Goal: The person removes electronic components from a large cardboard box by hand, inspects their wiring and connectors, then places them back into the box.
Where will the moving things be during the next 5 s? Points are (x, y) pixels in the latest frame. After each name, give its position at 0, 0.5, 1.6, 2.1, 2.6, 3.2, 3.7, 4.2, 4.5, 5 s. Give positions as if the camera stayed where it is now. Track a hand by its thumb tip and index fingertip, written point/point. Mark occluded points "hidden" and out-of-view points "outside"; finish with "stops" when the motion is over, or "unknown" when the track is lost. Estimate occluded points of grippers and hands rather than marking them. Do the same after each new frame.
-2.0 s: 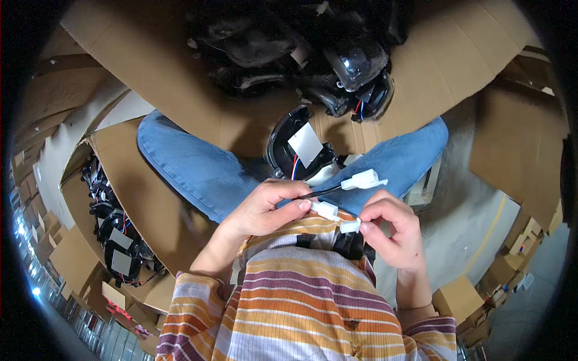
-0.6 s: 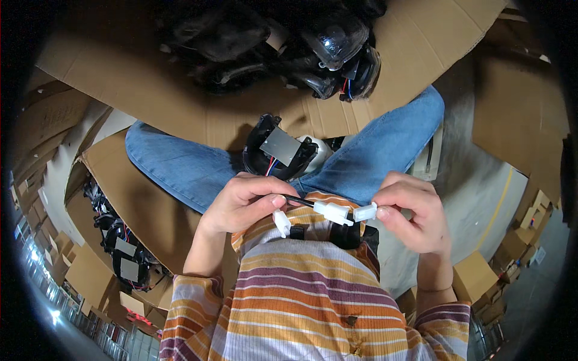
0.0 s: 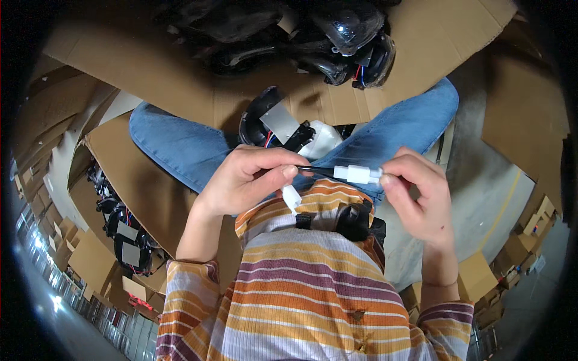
white test plug: (375, 175) (376, 182) (360, 177) (371, 176) (361, 177) (356, 180) (349, 190) (365, 192) (389, 208) (360, 227)
black lamp with wires: (275, 125) (97, 240) (131, 253) stops
black lamp with wires: (246, 59) (246, 59) (246, 59) (260, 60) (307, 81) (308, 83) (274, 106) (272, 124) (286, 142) (313, 146)
left hand: (293, 173)/(304, 168) (87, 290)/(82, 277) (248, 55)/(252, 52) (265, 65)/(266, 65) (286, 75)/(289, 78) (283, 66)/(283, 65) (287, 106)/(285, 78) (308, 171)/(322, 128) (324, 227)/(340, 214) (324, 251)/(342, 252)
right hand: (383, 179)/(386, 179) (388, 184)/(388, 185) (372, 181)/(373, 182) (379, 180)/(379, 180) (371, 180)/(372, 181) (367, 182)/(367, 181) (360, 192)/(362, 190) (377, 195)/(378, 192) (403, 202)/(402, 196) (377, 224)/(372, 219)

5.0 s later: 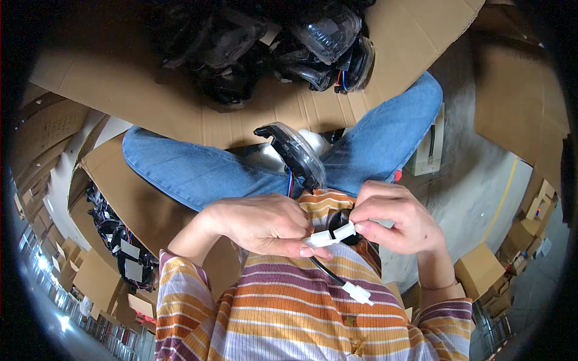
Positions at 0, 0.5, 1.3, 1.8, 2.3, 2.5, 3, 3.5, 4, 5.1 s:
white test plug: (344, 232) (341, 212) (364, 224) (379, 207) (343, 203) (347, 206) (339, 189) (335, 192) (341, 187) (299, 242)
black lamp with wires: (293, 155) (281, 152) (270, 149) (229, 180) (127, 265) stops
black lamp with wires: (227, 86) (227, 86) (227, 86) (227, 86) (227, 86) (231, 88) (261, 107) (271, 91) (268, 93) (238, 187)
left hand: (309, 258)/(329, 258) (314, 242)/(328, 240) (285, 219)/(298, 210) (175, 296)/(188, 277) (181, 199)/(178, 181) (218, 94)/(218, 92) (265, 133)/(255, 138) (252, 92)/(246, 93) (243, 78)/(247, 78) (234, 233)/(239, 214)
right hand: (361, 227)/(355, 223) (354, 213)/(355, 207) (377, 225)/(379, 220) (383, 210)/(386, 205) (356, 203)/(357, 201) (357, 205)/(360, 203) (348, 189)/(350, 187) (346, 192)/(347, 190) (352, 186)/(354, 185) (311, 241)/(314, 237)

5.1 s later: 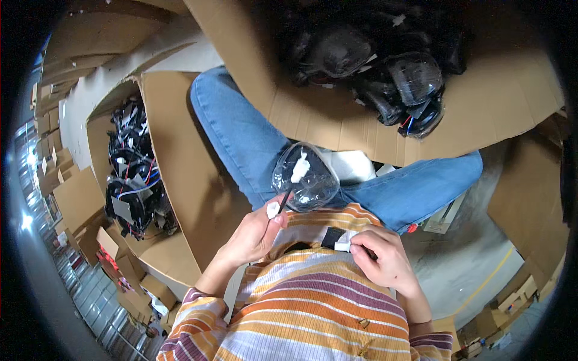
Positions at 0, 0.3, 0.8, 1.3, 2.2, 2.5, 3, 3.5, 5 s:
white test plug: (342, 246) (302, 248) (319, 242) (311, 242) (330, 249) (333, 240) (367, 235) (345, 238) (368, 204)
black lamp with wires: (305, 177) (302, 177) (308, 175) (311, 171) (309, 169) (308, 170) (280, 180) (145, 248) (131, 206)
left hand: (280, 217)/(290, 202) (289, 235)/(297, 209) (287, 261)/(290, 253) (291, 260)/(307, 262) (280, 238)/(287, 231) (279, 236)/(286, 226) (183, 276)/(196, 270) (115, 258)/(114, 256) outside
right hand: (353, 250)/(358, 247) (315, 251)/(320, 248) (331, 241)/(334, 237) (318, 243)/(323, 240) (341, 251)/(342, 247) (342, 245)/(345, 243) (374, 238)/(375, 236) (356, 241)/(359, 239) (378, 208)/(376, 206)

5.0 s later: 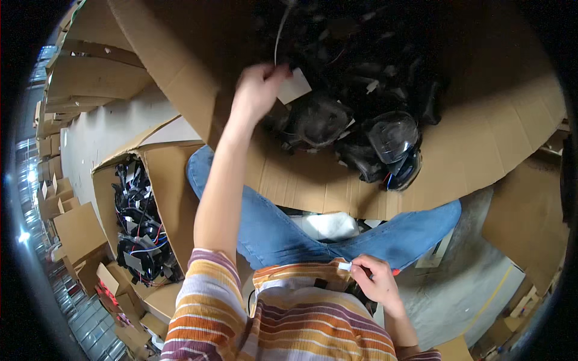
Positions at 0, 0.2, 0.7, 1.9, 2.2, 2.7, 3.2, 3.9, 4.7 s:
white test plug: (344, 266) (339, 273) (315, 295) (314, 303) (306, 300) (302, 295) (329, 288) (331, 282) (334, 266)
black lamp with wires: (289, 90) (297, 143) (279, 232) (279, 232) (279, 234) (279, 233) (209, 270) (140, 257) (140, 257)
left hand: (281, 63)/(282, 75) (276, 134)/(283, 133) (259, 265)/(268, 251) (260, 285)/(264, 282) (255, 288)/(260, 285) (260, 292)/(266, 288) (136, 336)/(143, 329) (242, 188)/(244, 178) (279, 98)/(278, 89)
right hand: (353, 269)/(351, 267) (347, 275)/(347, 273) (326, 298)/(328, 296) (322, 304)/(323, 302) (317, 301)/(316, 299) (309, 296)/(313, 296) (337, 292)/(338, 290) (340, 284)/(341, 282) (342, 269)/(343, 268)

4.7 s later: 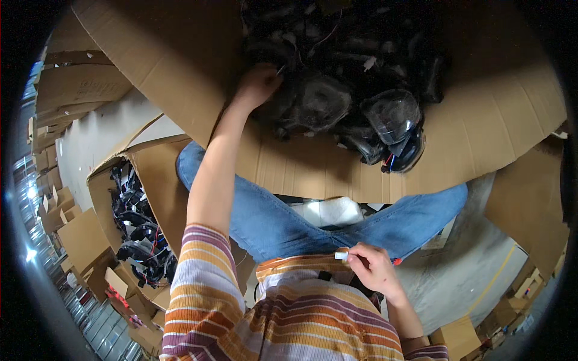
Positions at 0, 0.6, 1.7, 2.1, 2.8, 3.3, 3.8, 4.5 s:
white test plug: (341, 255) (335, 273) (330, 284) (317, 288) (309, 290) (313, 285) (328, 288) (329, 279)
black lamp with wires: (271, 97) (290, 197) (282, 237) (260, 235) (296, 224) stops
left hand: (277, 80)/(275, 72) (193, 218)/(212, 198) (187, 284)/(216, 245) (235, 270)/(231, 257) (292, 277)/(296, 255) (289, 276)/(294, 266) (275, 282)/(281, 277) (282, 286)/(287, 279)
right hand: (350, 258)/(350, 257) (345, 275)/(344, 274) (340, 286)/(341, 284) (326, 290)/(328, 289) (318, 294)/(320, 291) (325, 286)/(328, 284) (336, 288)/(335, 285) (336, 283)/(338, 281)

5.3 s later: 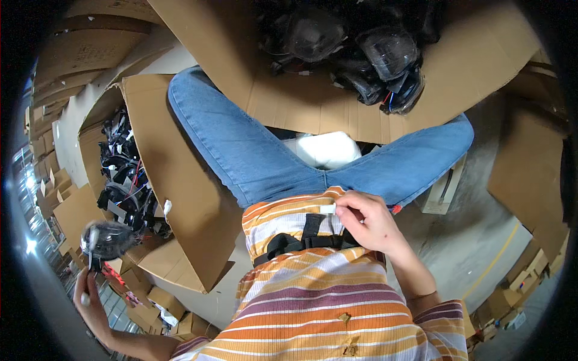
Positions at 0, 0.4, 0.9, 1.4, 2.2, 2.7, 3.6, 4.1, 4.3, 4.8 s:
white test plug: (328, 209) (345, 205) (355, 187) (352, 182) (351, 180) (346, 178) (344, 175) (338, 177) stops
black lamp with wires: (109, 240) (122, 223) stops
black lamp with wires: (316, 35) (316, 35) (316, 35) (316, 35) (316, 35) (320, 38) (317, 35) (318, 114) stops
left hand: (90, 274)/(88, 264) (264, 101)/(261, 115) (280, 53)/(270, 62) (271, 52)/(271, 59) (265, 35)/(270, 39) (283, 55)/(286, 50) (295, 76)/(306, 69) (315, 164)/(323, 166) (313, 173)/(321, 177) (306, 178)/(309, 187)
right hand: (343, 210)/(344, 208) (355, 208)/(355, 209) (362, 190)/(363, 188) (361, 184)/(362, 183) (361, 182)/(362, 180) (357, 180)/(356, 180) (355, 179)/(354, 177) (348, 180)/(350, 181) stops

